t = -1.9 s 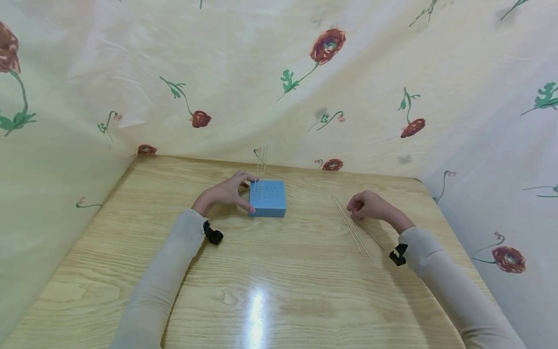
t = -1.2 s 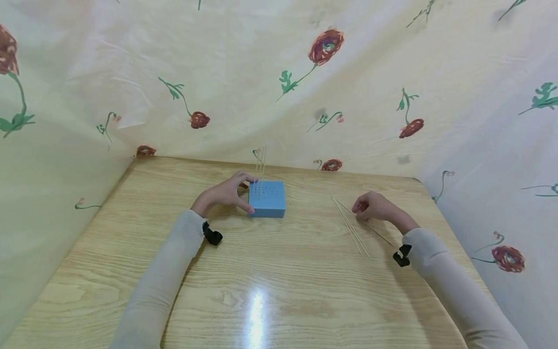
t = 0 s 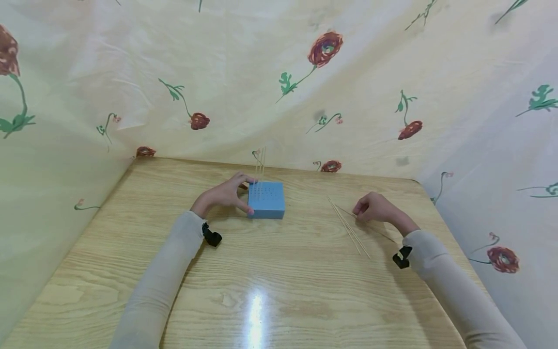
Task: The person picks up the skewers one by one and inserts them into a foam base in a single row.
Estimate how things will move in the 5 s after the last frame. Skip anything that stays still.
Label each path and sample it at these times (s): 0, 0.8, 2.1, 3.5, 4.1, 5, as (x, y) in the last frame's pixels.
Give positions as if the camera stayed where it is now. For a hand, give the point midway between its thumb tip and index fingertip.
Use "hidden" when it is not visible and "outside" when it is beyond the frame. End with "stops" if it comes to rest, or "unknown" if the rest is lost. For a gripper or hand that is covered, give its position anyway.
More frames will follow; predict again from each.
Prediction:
thin wooden skewer: (364, 221) (358, 213) (336, 197) (297, 168) (282, 163) (275, 163)
right hand: (365, 218) (363, 210) (344, 194) (306, 168) (290, 166) (282, 169)

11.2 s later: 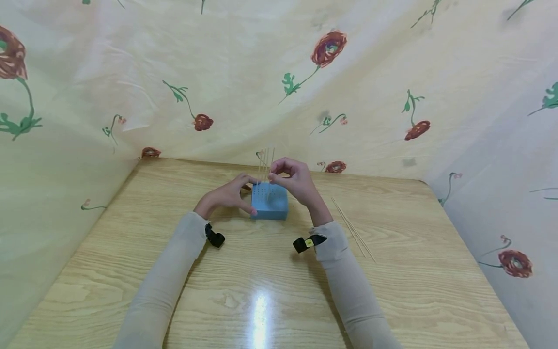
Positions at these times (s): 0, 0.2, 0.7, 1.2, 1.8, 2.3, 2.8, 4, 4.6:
right hand: (278, 174) (278, 174) (277, 175) (278, 175) (285, 168) (308, 171) (331, 187) (357, 220) (357, 222)

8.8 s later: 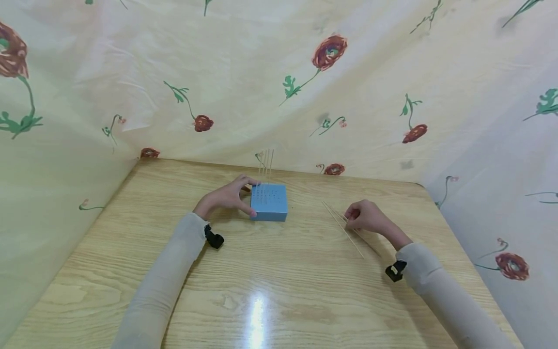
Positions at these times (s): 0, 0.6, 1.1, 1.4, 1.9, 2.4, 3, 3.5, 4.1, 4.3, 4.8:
thin wooden skewer: (353, 226) (353, 220) (349, 212) (345, 208) (341, 201) (334, 195) (323, 186) (313, 176) (305, 170) (302, 167) (297, 165)
right hand: (357, 223) (359, 216) (355, 209) (352, 206) (348, 199) (342, 193) (330, 183) (321, 176) (313, 168) (310, 166) (306, 164)

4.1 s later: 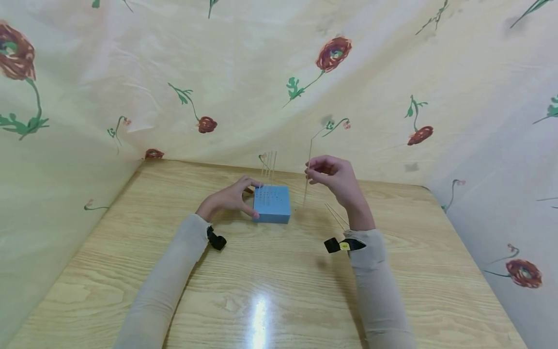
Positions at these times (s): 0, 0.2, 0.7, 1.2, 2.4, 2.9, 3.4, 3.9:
thin wooden skewer: (308, 172) (305, 169) (300, 167) (294, 167) (284, 171) stops
right hand: (316, 170) (314, 168) (309, 166) (301, 168) (291, 172) stops

